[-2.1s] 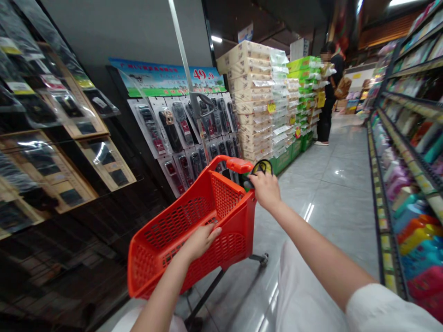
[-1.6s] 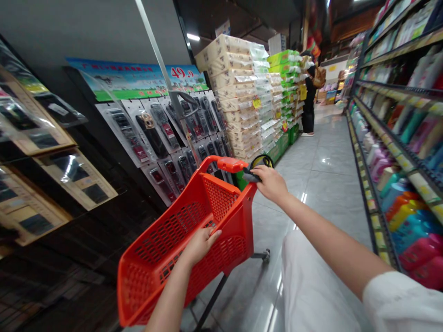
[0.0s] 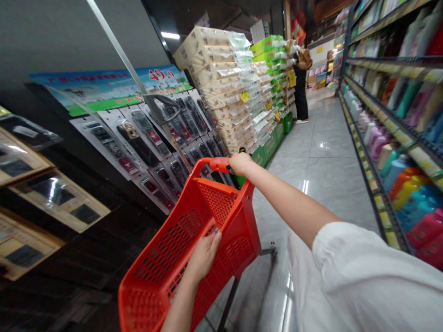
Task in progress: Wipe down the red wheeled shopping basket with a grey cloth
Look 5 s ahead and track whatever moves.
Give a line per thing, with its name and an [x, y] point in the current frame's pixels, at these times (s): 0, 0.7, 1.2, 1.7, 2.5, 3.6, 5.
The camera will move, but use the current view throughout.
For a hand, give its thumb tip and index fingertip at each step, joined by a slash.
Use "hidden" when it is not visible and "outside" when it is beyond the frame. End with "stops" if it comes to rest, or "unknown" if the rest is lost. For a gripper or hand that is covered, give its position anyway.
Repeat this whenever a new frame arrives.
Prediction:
red wheeled shopping basket: [194, 247] [197, 252] [195, 250] [193, 251] [198, 235] [199, 232] [208, 226]
grey and yellow cloth: [237, 160] [256, 169] [252, 183] [252, 197] [254, 179] [254, 203] [255, 247]
left hand: [222, 233]/[221, 249] [225, 231]/[227, 243] [225, 230]/[229, 240] [225, 230]/[227, 241] [224, 222]/[229, 233] [225, 218]/[228, 230] [228, 216]/[227, 230]
right hand: [234, 169]/[234, 164] [246, 176]/[254, 165] [243, 195]/[248, 181] [248, 202]/[251, 192] [244, 192]/[241, 184] [251, 205]/[254, 194] [250, 246]/[250, 241]

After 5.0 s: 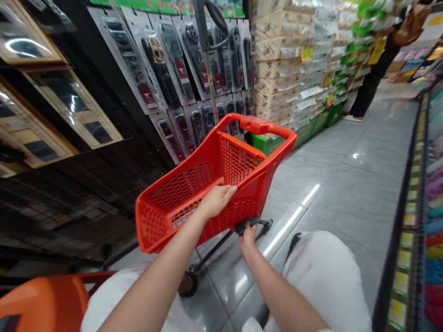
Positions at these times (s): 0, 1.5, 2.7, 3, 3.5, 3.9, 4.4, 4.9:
red wheeled shopping basket: [211, 189] [218, 185] [211, 187] [208, 188] [203, 191] stops
grey and yellow cloth: [248, 225] hidden [270, 182] [273, 174] [295, 137] [291, 137] [272, 147] [281, 151]

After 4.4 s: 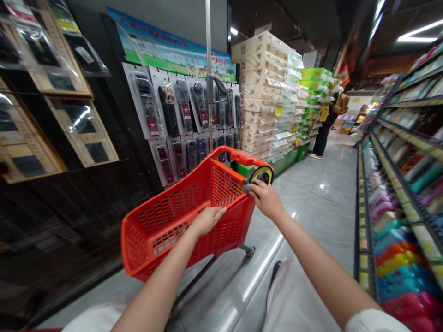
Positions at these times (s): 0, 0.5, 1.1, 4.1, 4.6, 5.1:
red wheeled shopping basket: [194, 214] [196, 215] [200, 212] [217, 204] stops
grey and yellow cloth: [258, 178] [265, 182] [271, 176] [227, 251] [253, 229] [252, 219]
left hand: [228, 209]/[224, 221] [230, 209]/[225, 221] [230, 209]/[224, 220] [234, 207]/[228, 218] [236, 205]/[229, 217] [238, 203]/[229, 214]
right hand: [251, 192]/[247, 185] [251, 196]/[246, 188] [266, 176]/[265, 169] [233, 242]/[231, 239] [246, 226]/[251, 223] [245, 221]/[246, 213]

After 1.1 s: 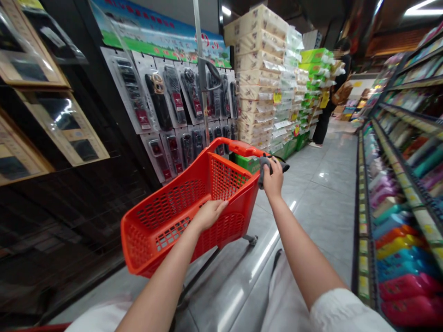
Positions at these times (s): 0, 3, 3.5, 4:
red wheeled shopping basket: [197, 207] [215, 198] stops
grey and yellow cloth: [271, 167] [229, 243] [253, 220] [252, 211]
left hand: [229, 202]/[224, 214] [233, 200]/[227, 211] [235, 198]/[228, 210] [236, 196]/[228, 208]
right hand: [265, 167]/[264, 159] [233, 234]/[231, 231] [247, 218]/[251, 214] [245, 213]/[246, 205]

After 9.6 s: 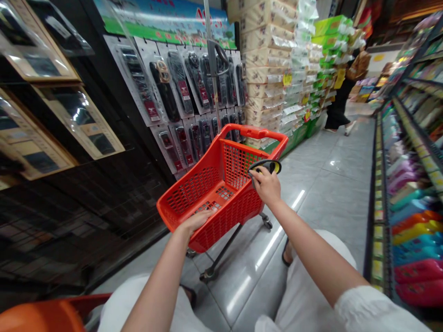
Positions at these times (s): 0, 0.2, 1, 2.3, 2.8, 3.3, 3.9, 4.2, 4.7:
red wheeled shopping basket: [219, 189] [220, 189] [218, 190] [222, 187] [223, 183] [227, 185] [227, 185] [229, 183] [231, 182]
grey and yellow cloth: [264, 169] [246, 188] [225, 203] [280, 160] [257, 198] [252, 201] [256, 196] [253, 197] [246, 212]
left hand: [221, 211]/[222, 217] [220, 219]/[221, 221] [220, 217]/[222, 216] [221, 210]/[223, 207] [222, 208]/[223, 204] [228, 211]/[228, 204] [234, 211]/[233, 204] [238, 209]/[236, 203] [242, 204]/[241, 198]
right hand: [254, 176]/[250, 171] [235, 198]/[230, 191] [221, 219]/[211, 211] [276, 160]/[281, 152] [255, 198]/[262, 191] [247, 203]/[251, 199] [257, 195]/[262, 189] [250, 200]/[254, 193] [248, 211]/[247, 201]

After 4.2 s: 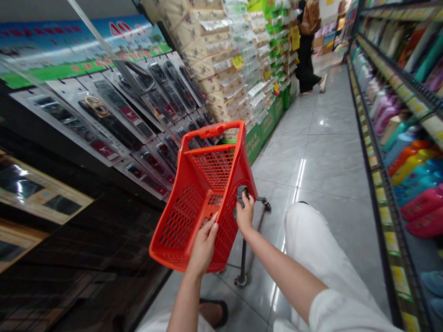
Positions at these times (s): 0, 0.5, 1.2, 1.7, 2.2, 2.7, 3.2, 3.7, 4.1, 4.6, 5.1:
red wheeled shopping basket: [205, 198] [206, 196] [208, 192] stops
grey and yellow cloth: [242, 197] [242, 213] [235, 200] [233, 200] [229, 205] [228, 214] [235, 200] [229, 199] [233, 185] [235, 195] [228, 215]
left hand: [219, 223]/[221, 214] [223, 215]/[224, 206] [224, 210]/[225, 203] [225, 207]/[225, 200] [224, 203]/[225, 197] [221, 203]/[221, 198] [222, 210]/[223, 202] [221, 210]/[223, 203] [221, 212]/[224, 205] [222, 213]/[223, 206] [219, 211]/[219, 204]
right hand: [239, 202]/[241, 192] [243, 211]/[240, 202] [233, 213]/[232, 194] [231, 215]/[233, 191] [229, 224]/[225, 202] [230, 234]/[222, 212] [234, 216]/[231, 197] [229, 217]/[220, 202] [234, 202]/[228, 184] [241, 207]/[231, 194] [230, 231]/[225, 212]

